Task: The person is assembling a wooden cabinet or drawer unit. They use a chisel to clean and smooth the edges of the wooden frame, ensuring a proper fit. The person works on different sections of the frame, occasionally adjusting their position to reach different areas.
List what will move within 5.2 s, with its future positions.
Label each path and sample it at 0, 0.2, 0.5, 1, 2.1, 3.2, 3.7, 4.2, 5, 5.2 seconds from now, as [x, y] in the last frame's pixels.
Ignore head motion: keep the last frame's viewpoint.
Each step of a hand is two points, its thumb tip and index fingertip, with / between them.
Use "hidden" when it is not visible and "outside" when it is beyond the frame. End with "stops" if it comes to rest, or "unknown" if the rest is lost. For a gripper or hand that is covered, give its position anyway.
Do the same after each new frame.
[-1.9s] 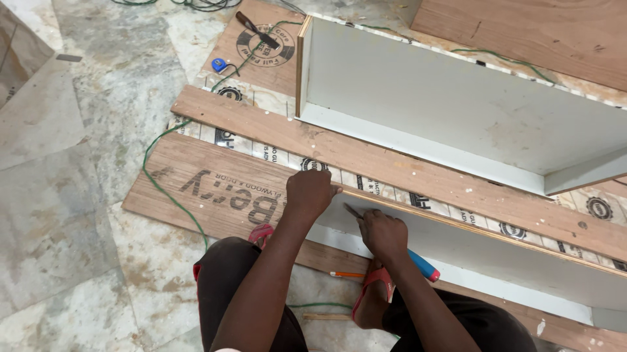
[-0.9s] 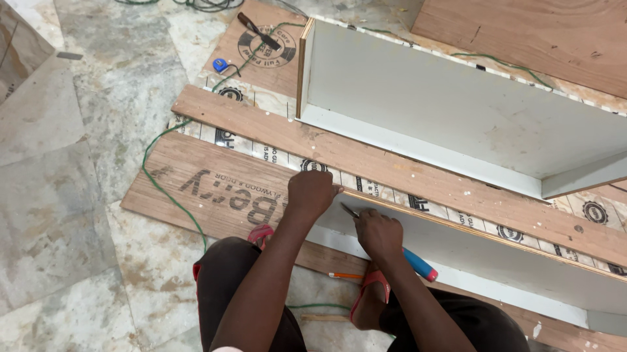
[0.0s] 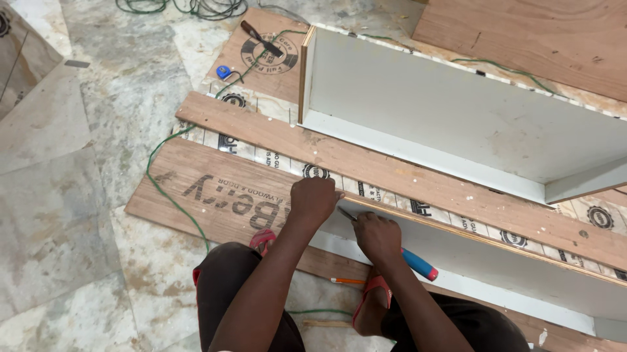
chisel with blue and red handle: [388, 242] [396, 248] [389, 244] [383, 243] [366, 241] [359, 237] [359, 242] [352, 235] [402, 237] [376, 242]
narrow white-lined plywood drawer frame: [472, 268] [472, 266] [472, 268] [472, 267] [468, 265] [469, 265] [471, 266] [473, 267] [462, 273] [423, 257]
left hand: [343, 195]/[328, 195] [343, 194]/[328, 193] [344, 194]/[328, 194] [344, 197]/[329, 194] [342, 195]/[327, 192] [339, 195]/[326, 193] [339, 194]/[325, 190] [339, 194]/[325, 190] [326, 196]/[328, 191] [317, 192]/[317, 187]
right hand: [354, 223]/[363, 224] [365, 226]/[373, 228] [356, 223]/[366, 225] [353, 223]/[363, 226] [346, 223]/[355, 227] [341, 218]/[348, 223] [343, 225]/[348, 227] [349, 220]/[350, 224] [412, 209]/[403, 219] [377, 207]/[369, 215]

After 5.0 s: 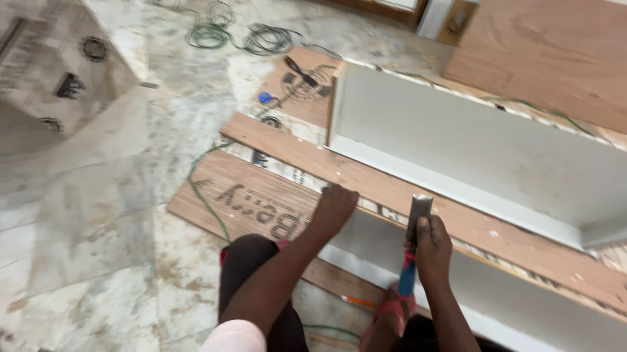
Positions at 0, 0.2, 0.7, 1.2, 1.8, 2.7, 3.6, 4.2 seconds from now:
chisel with blue and red handle: [412, 246] [386, 250] [382, 233] [381, 223] [382, 224] [387, 219] [434, 257] [462, 262]
narrow white-lined plywood drawer frame: [475, 291] [436, 272] [358, 245] [354, 237] [355, 239] [359, 236] [493, 289] [504, 287]
left hand: [343, 204]/[345, 198] [335, 200]/[335, 195] [332, 209]/[336, 200] [331, 206]/[334, 198] [347, 221]/[336, 197] [356, 223]/[338, 196] [360, 211]/[359, 196] [378, 212]/[370, 206]
right hand: [423, 219]/[415, 229] [389, 216]/[382, 223] [383, 217]/[381, 223] [382, 216]/[382, 221] [383, 217]/[384, 225] [389, 212]/[390, 219] [426, 225]/[426, 231] [439, 226]/[444, 232]

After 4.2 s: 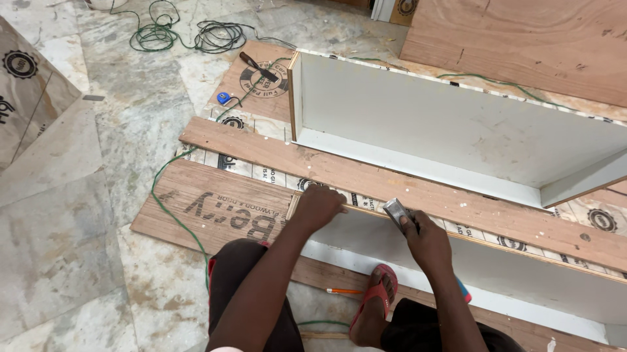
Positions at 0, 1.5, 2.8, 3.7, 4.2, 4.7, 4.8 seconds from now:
chisel with blue and red handle: [428, 250] [426, 234] [354, 217] [354, 213] [350, 217] [355, 215] [373, 218]
narrow white-lined plywood drawer frame: [468, 269] [458, 263] [433, 261] [424, 255] [421, 255] [421, 257] [425, 259]
left hand: [346, 212]/[338, 207] [317, 216]/[308, 191] [281, 203]/[286, 186] [277, 196]/[280, 185] [281, 189]/[278, 189] [289, 196]/[282, 190] [298, 204]/[288, 198]
right hand: [404, 219]/[410, 224] [382, 234]/[379, 212] [315, 218]/[311, 199] [315, 216]/[310, 198] [312, 218]/[308, 198] [317, 202]/[321, 183] [334, 201]/[342, 182]

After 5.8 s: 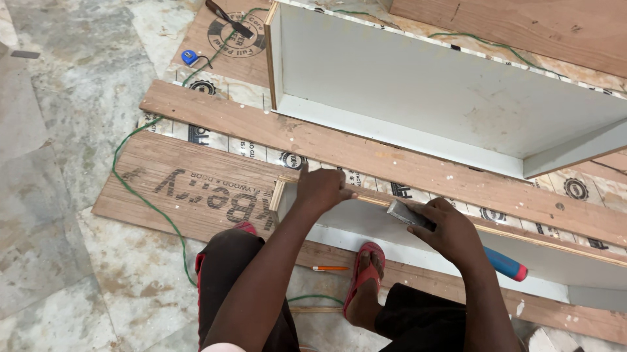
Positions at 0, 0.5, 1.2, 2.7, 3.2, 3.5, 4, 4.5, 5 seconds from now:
chisel with blue and red handle: [458, 241] [434, 228] [440, 226] [366, 205] [333, 200] [403, 209] [481, 191] [502, 190] [491, 179]
narrow white-lined plywood drawer frame: [446, 249] [443, 248] [443, 247] [427, 250] [416, 244] [423, 252] [463, 244] [476, 243] [414, 225]
left hand: [357, 196]/[337, 193] [331, 182]/[321, 185] [319, 170]/[309, 178] [281, 137]/[283, 163] [260, 138]/[270, 153] [290, 169]/[277, 167] [328, 181]/[318, 169] [377, 200]/[379, 192] [284, 169]/[290, 159]
right hand: [409, 230]/[412, 206] [387, 222]/[390, 201] [391, 220]/[392, 198] [321, 204]/[321, 183] [290, 201]/[289, 181] [354, 194]/[358, 173] [457, 187]/[485, 175] [482, 187]/[500, 193] [469, 178]/[486, 186]

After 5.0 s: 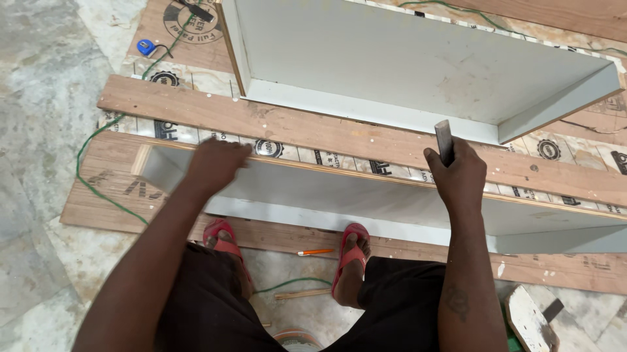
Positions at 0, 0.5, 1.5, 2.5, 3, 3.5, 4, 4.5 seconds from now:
chisel with blue and red handle: [448, 151] [418, 201] [390, 214] [363, 206] [361, 206] [352, 206] [363, 206] [343, 203]
narrow white-lined plywood drawer frame: [377, 205] [294, 205] [290, 204] [283, 204] [283, 202] [283, 205] stops
left hand: [242, 162]/[247, 150] [158, 172]/[148, 166] [243, 184]/[235, 173] [240, 186]/[232, 174] stops
right hand: [426, 152]/[444, 158] [375, 183]/[391, 166] [336, 202]/[342, 184] [311, 201]/[314, 182] [307, 199]/[311, 183] [302, 202]/[304, 184] [310, 202]/[314, 185] [289, 200]/[293, 182]

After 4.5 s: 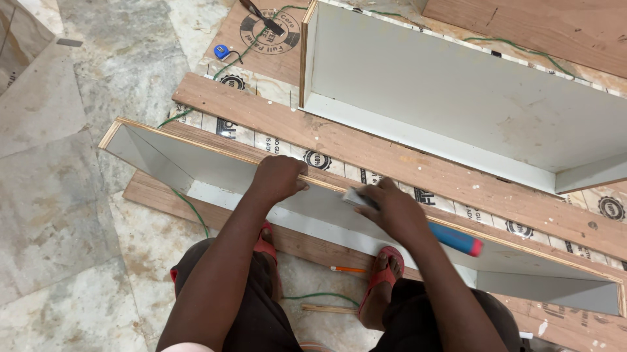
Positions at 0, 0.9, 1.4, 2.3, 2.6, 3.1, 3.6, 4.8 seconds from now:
chisel with blue and red handle: [412, 222] [440, 253] [428, 251] [399, 242] [409, 249] [405, 248] [374, 235] [296, 192]
left hand: [307, 189]/[300, 176] [312, 189]/[305, 177] [309, 185]/[303, 178] [303, 174]/[297, 175] [303, 175]/[296, 175] [304, 174]/[289, 176] [311, 164]/[287, 177] [267, 140]/[250, 165]
right hand: [358, 211]/[363, 193] [400, 225]/[411, 223] [392, 224]/[404, 221] [363, 215]/[374, 212] [375, 221]/[384, 218] [371, 220]/[381, 216] [339, 210]/[350, 208] [291, 195]/[301, 191]

